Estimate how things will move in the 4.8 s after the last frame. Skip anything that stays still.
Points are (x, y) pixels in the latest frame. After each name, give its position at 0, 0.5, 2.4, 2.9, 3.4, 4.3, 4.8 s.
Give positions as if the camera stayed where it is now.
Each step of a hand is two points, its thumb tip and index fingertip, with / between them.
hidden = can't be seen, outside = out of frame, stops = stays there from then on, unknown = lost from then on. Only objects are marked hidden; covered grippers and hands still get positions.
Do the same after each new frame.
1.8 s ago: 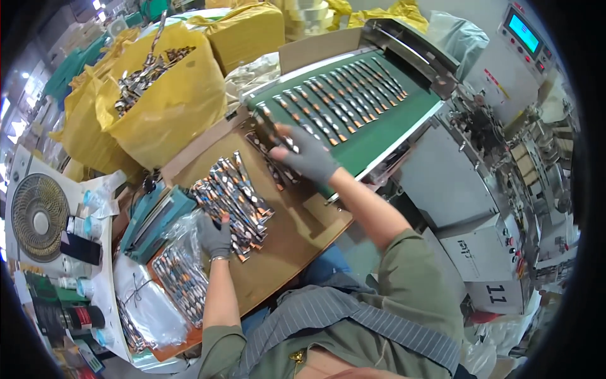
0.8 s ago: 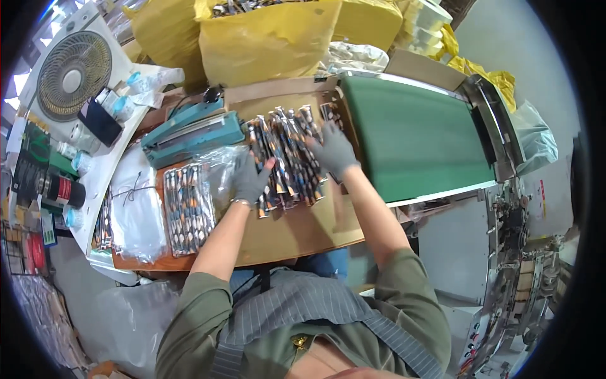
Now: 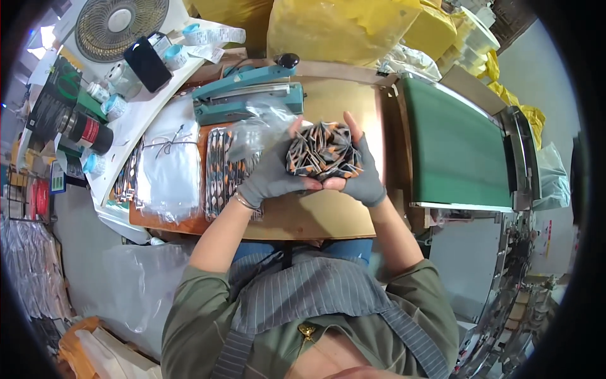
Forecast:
bundle of patterned chopstick packets: (324, 152) (313, 247) (321, 197) (266, 162) (253, 149) (183, 232) (159, 290)
small clear plastic bag: (258, 131) (309, 169) (329, 156) (271, 153) (258, 149) (186, 213) (160, 289)
sealed pack of patterned chopstick packets: (227, 172) (227, 172) (227, 172) (227, 172) (227, 172) (191, 260) (154, 299)
left hand: (319, 188)/(305, 123) (294, 209)/(328, 198) (339, 157)/(334, 149) (260, 140)/(260, 130) (246, 128)/(246, 127) (169, 233)/(166, 213) (140, 327)/(153, 326)
right hand: (327, 183)/(342, 116) (313, 195)/(293, 185) (371, 151)/(379, 142) (280, 45)/(293, 47) (287, 70)/(294, 74) (205, 227)/(193, 210) (169, 282)/(154, 272)

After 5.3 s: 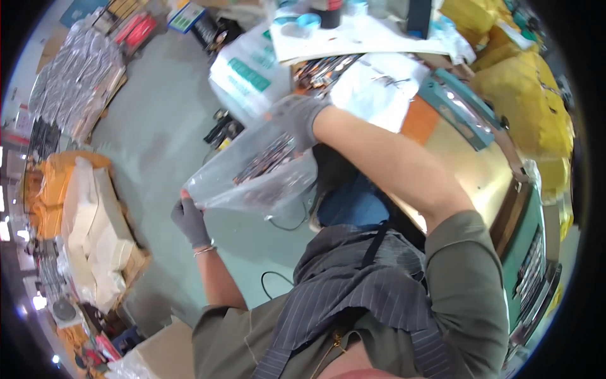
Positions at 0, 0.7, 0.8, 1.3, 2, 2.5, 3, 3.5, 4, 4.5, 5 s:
large translucent plastic sack: (254, 166) (276, 167) stops
bundle of patterned chopstick packets: hidden (499, 203) (499, 203) (499, 203) (499, 203) (499, 203) (499, 203) (499, 203) (499, 203) (492, 203) (483, 192)
small clear plastic bag: hidden hidden hidden hidden hidden hidden hidden (369, 108) (505, 222) (497, 162) (507, 183)
left hand: (182, 193)/(192, 207) (438, 166)/(438, 150) (435, 154)/(431, 132) (413, 132)/(401, 117) (416, 139)/(404, 122) (430, 125)/(419, 108) (406, 220)/(423, 195) (347, 94)/(341, 92) (469, 181)/(465, 190) (475, 173)/(471, 157) (475, 193)/(475, 163)
right hand: (298, 147)/(278, 121) (464, 186)/(478, 184) (470, 173)/(484, 175) (473, 162)/(487, 167) (457, 180)/(460, 183) (475, 158)/(489, 161) (440, 231)/(455, 219) (432, 230)/(448, 216) (475, 206)/(472, 216) (491, 200)/(510, 207) (531, 261)/(526, 272)

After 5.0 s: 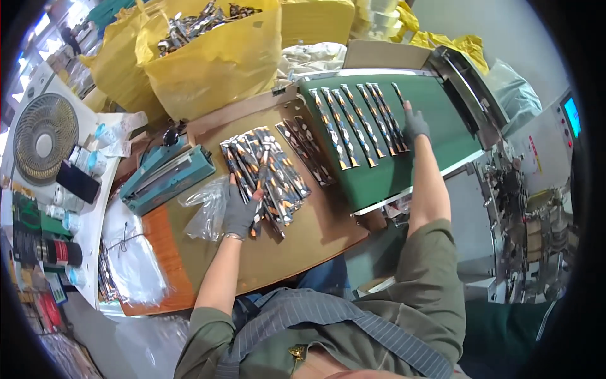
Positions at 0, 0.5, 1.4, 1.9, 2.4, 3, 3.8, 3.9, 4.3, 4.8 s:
bundle of patterned chopstick packets: (265, 176) (265, 179) (248, 281) (254, 293) (256, 268) (225, 194) (205, 237) (213, 232) (189, 219) (191, 221)
small clear plastic bag: (206, 206) (206, 206) (210, 250) (202, 250) (255, 265) (220, 194) (200, 235) (207, 228) (186, 216) (189, 218)
left hand: (259, 191)/(230, 174) (267, 171)/(247, 177) (234, 276)/(243, 240) (231, 252)/(228, 222) (261, 297)/(250, 297) (178, 195)/(176, 196) (199, 245)/(193, 219) (202, 226)/(200, 219) (168, 202)/(168, 195) (171, 205)/(172, 200)
right hand: (405, 106)/(417, 114) (258, 159)/(279, 154) (212, 272)/(203, 219) (217, 259)/(204, 256) (272, 282)/(281, 273) (258, 177)/(259, 164) (188, 186)/(203, 184) (186, 156)/(199, 149) (156, 132)/(165, 126) (185, 139)/(192, 138)

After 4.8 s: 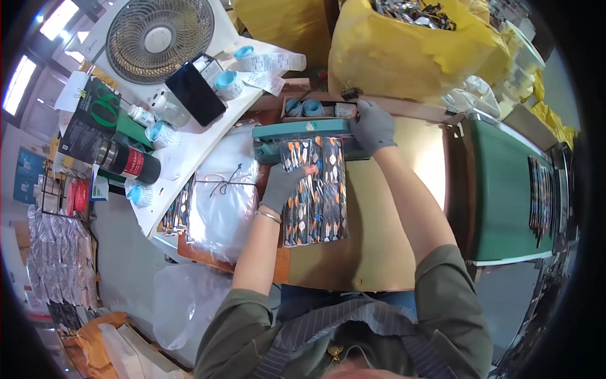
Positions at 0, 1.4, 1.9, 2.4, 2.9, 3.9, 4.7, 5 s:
bundle of patterned chopstick packets: (314, 191) (302, 217) stops
small clear plastic bag: (314, 188) (302, 217) stops
bundle of patterned chopstick packets: (541, 199) (541, 199) (541, 199) (541, 199) (541, 199) (541, 199) (541, 199) (460, 201)
small clear plastic bag: hidden (305, 255) (351, 273) (310, 185) (313, 184) (315, 190) (320, 195) (321, 204)
left hand: (311, 170)/(310, 164) (327, 250)/(328, 242) (336, 252)/(347, 231) (349, 184)/(332, 167) (346, 182)/(332, 168) (350, 184)/(337, 169) (354, 194)/(338, 177) (357, 201)/(343, 184)
right hand: (355, 110)/(361, 112) (356, 259)/(352, 254) (380, 260)/(387, 241) (353, 273)/(363, 247) (352, 274)/(363, 248) unknown

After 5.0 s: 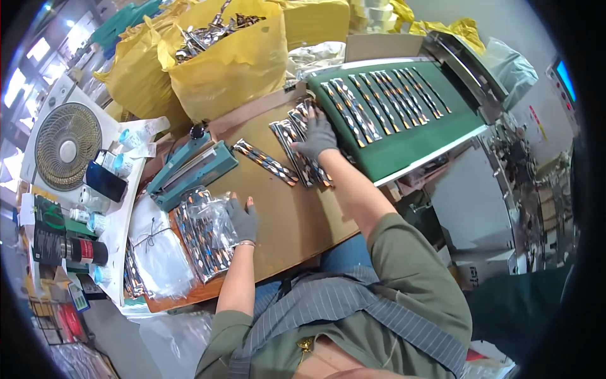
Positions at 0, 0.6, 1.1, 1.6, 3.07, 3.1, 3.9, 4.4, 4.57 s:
bundle of patterned chopstick packets: (303, 147) (283, 152) (312, 156) (282, 165) (314, 282) (324, 288) (246, 240) (188, 336) (207, 314)
small clear plastic bag: (218, 218) (223, 194) (223, 194) hidden (277, 243) (282, 242) (254, 199) (214, 261) (231, 263)
left hand: (249, 201)/(232, 195) (266, 181)/(244, 171) (251, 169)/(243, 168) (239, 182)/(237, 170) (287, 268)/(275, 270) (282, 251)/(272, 255) (234, 152)/(239, 150) (220, 214)/(235, 210) (193, 204)/(205, 191)
right hand: (295, 143)/(316, 110) (395, 85)/(412, 89) (295, 131)/(318, 125) (243, 179)/(248, 149) (300, 252)/(301, 243) (299, 236)/(304, 225) (267, 152)/(271, 129) (233, 220)/(195, 155) (241, 221)/(242, 194)

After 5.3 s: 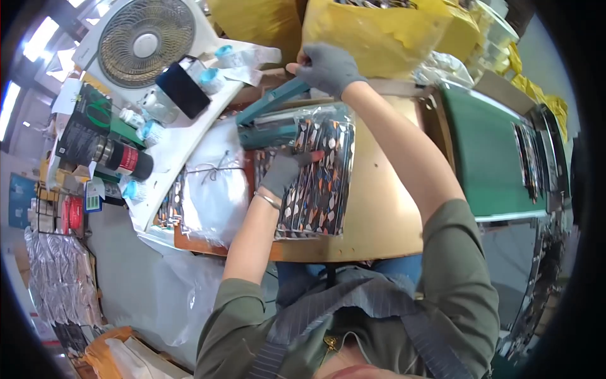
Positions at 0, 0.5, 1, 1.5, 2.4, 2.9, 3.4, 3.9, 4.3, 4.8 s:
teal heat sealer: (277, 118) (286, 116) (298, 117) stops
bundle of patterned chopstick packets: (317, 177) (291, 169) (277, 189) (251, 187) stops
small clear plastic bag: (317, 171) (292, 165) (277, 189) (251, 187) stops
bundle of patterned chopstick packets: (528, 159) (528, 159) (528, 159) (443, 146) (361, 183) stops
single patterned chopstick wrapper: hidden hidden hidden hidden (385, 198) (378, 205) (376, 246) (376, 270) (362, 238) hidden
pair of wooden chopsticks: hidden hidden hidden hidden hidden hidden hidden (393, 251) (451, 179) hidden
left hand: (320, 155)/(314, 145) (275, 148)/(265, 137) (256, 153)/(243, 147) (456, 120)/(461, 128) (336, 216)/(320, 218) (324, 220)/(324, 221) (357, 278)/(359, 286) (360, 283)/(354, 302) (339, 262)/(343, 281) (362, 195)/(348, 197)
right hand: (299, 66)/(308, 67) (327, 92)/(328, 93) (401, 107)/(418, 91) (454, 143)/(464, 135) (383, 232)/(384, 232) (384, 232)/(382, 235) (381, 241)/(379, 249) (377, 270)/(367, 264) (474, 163)/(462, 160) outside

